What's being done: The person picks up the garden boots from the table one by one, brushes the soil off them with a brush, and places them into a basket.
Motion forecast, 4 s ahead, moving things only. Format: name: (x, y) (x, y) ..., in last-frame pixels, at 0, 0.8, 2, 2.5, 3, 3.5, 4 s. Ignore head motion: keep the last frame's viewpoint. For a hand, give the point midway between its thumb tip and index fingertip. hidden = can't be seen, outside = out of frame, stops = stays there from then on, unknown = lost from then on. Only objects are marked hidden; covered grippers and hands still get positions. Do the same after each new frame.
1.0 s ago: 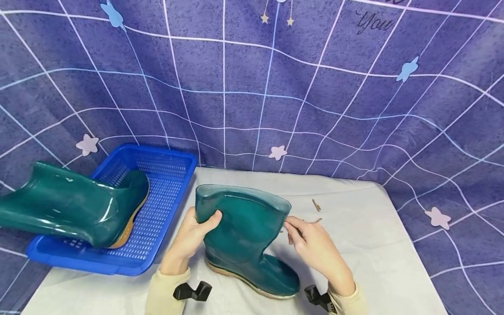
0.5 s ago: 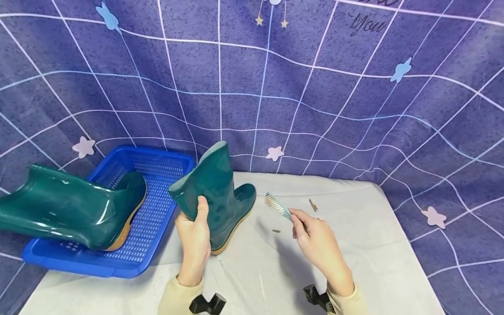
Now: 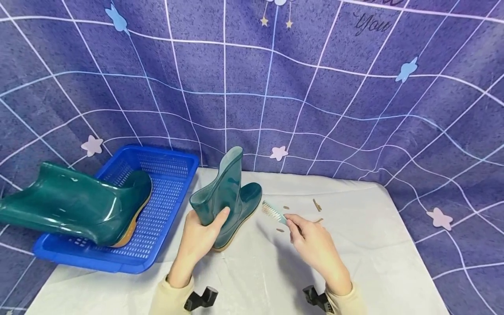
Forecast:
green rubber boot: (225, 203) (220, 204) (188, 196) (158, 191) (129, 186) (105, 185) (92, 191)
small teal cleaning brush: (278, 215) (294, 225) (301, 241) stops
left hand: (220, 207) (201, 226) (173, 208) (147, 202) (113, 196) (94, 197) (81, 202)
right hand: (279, 218) (295, 232) (304, 248) stops

